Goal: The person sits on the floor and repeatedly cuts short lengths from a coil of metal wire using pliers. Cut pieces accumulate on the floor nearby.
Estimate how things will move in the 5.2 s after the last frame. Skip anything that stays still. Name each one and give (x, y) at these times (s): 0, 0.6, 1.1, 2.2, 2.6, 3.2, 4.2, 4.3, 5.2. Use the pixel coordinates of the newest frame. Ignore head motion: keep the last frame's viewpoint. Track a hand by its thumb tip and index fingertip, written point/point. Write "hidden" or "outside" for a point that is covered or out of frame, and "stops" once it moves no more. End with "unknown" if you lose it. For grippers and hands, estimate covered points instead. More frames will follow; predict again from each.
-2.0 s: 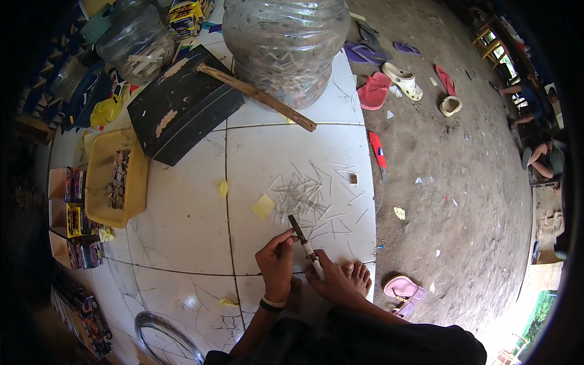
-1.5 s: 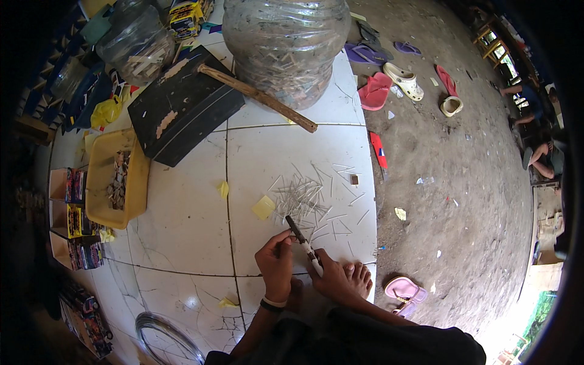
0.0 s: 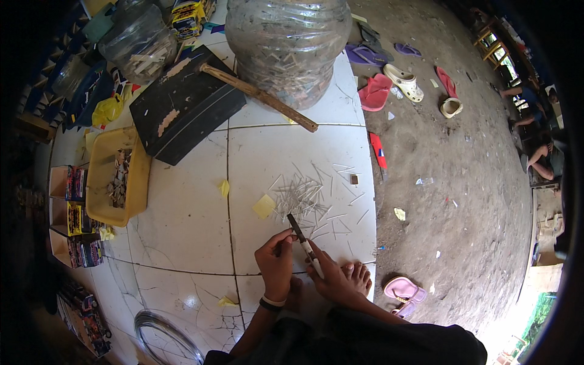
left hand: (289, 239)/(291, 231) (292, 241)/(294, 232) (286, 237)/(287, 229) (291, 246)/(294, 241) (292, 247)/(294, 241) (281, 247)/(283, 242) (289, 239)/(289, 233) (289, 239)/(289, 232) (281, 238)/(282, 232)
right hand: (308, 269)/(310, 240) (302, 274)/(310, 262) (309, 265)/(313, 247) (312, 260)/(315, 242) (308, 264)/(313, 252) (308, 258)/(314, 249) (305, 264)/(308, 244) (305, 264)/(308, 244) (308, 258)/(315, 245)

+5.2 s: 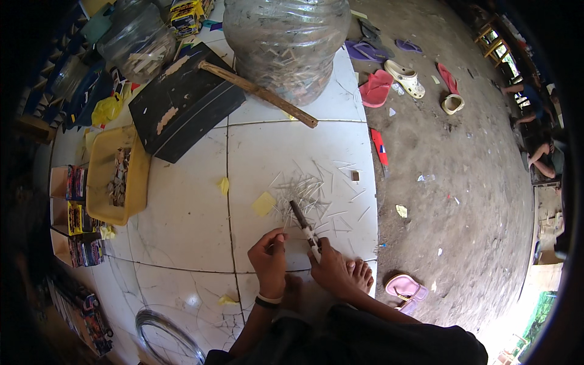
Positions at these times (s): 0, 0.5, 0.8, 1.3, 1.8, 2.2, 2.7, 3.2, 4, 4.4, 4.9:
pliers with white handles: (306, 229) (314, 226) (308, 229) (306, 234) (307, 236) (303, 229) (298, 238) (309, 226) (302, 236) (310, 234) (305, 227)
left hand: (281, 236)/(282, 229) (290, 236)/(292, 230) (291, 238)/(292, 233) (290, 237)/(290, 231) (291, 238)/(292, 232) (282, 234)/(283, 229) (281, 226)/(282, 221) (292, 238)/(293, 229) (289, 239)/(289, 228) (294, 237)/(294, 227) (277, 236)/(278, 228)
right hand: (309, 256)/(316, 242) (311, 255)/(315, 239) (309, 255)/(312, 237) (306, 263)/(309, 246) (304, 263)/(307, 255) (305, 255)/(311, 236) (298, 266)/(302, 241) (307, 256)/(312, 230) (302, 266)/(306, 250) (307, 262)/(309, 252) (304, 252)/(306, 240)

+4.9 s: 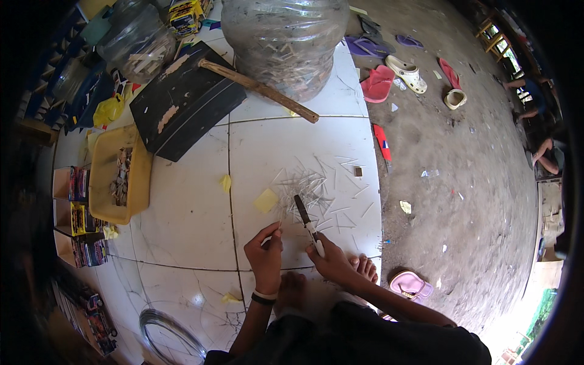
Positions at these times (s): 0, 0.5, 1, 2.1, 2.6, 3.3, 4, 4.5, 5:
pliers with white handles: (308, 224) (303, 233) (322, 214) (310, 228) (308, 231) (305, 233) (305, 237) (311, 222) (306, 232)
thin metal wire strand: (282, 223) (290, 221) (292, 221) (292, 224) (297, 226) (292, 227) (290, 221) (297, 225) (294, 225)
left hand: (280, 233)/(281, 225) (289, 228)/(289, 220) (290, 233)/(290, 224) stops
right hand: (307, 249)/(310, 237) (307, 255)/(311, 232) (322, 238)/(326, 214) (312, 254)/(315, 223) (310, 257)/(312, 230) (310, 260)/(311, 251) (308, 259)/(311, 238) (312, 246)/(317, 219) (308, 255)/(312, 232)

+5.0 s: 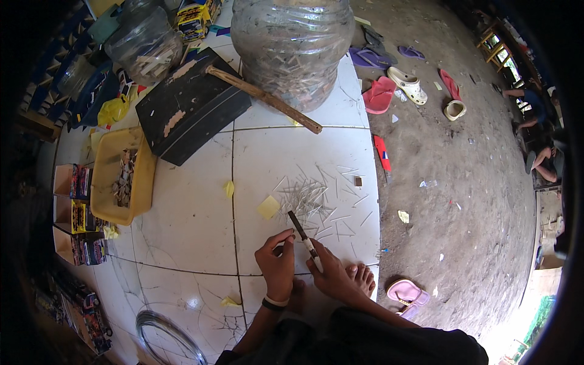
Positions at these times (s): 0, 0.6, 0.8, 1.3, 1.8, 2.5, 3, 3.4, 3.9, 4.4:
right hand: (308, 261)/(312, 239) (309, 265)/(314, 256) (313, 261)/(316, 254) (308, 260)/(313, 244) (305, 263)/(309, 244) (307, 264)/(311, 240) (308, 263)/(310, 239) (310, 262)/(310, 238) (300, 270)/(313, 253) (306, 255)/(311, 250)

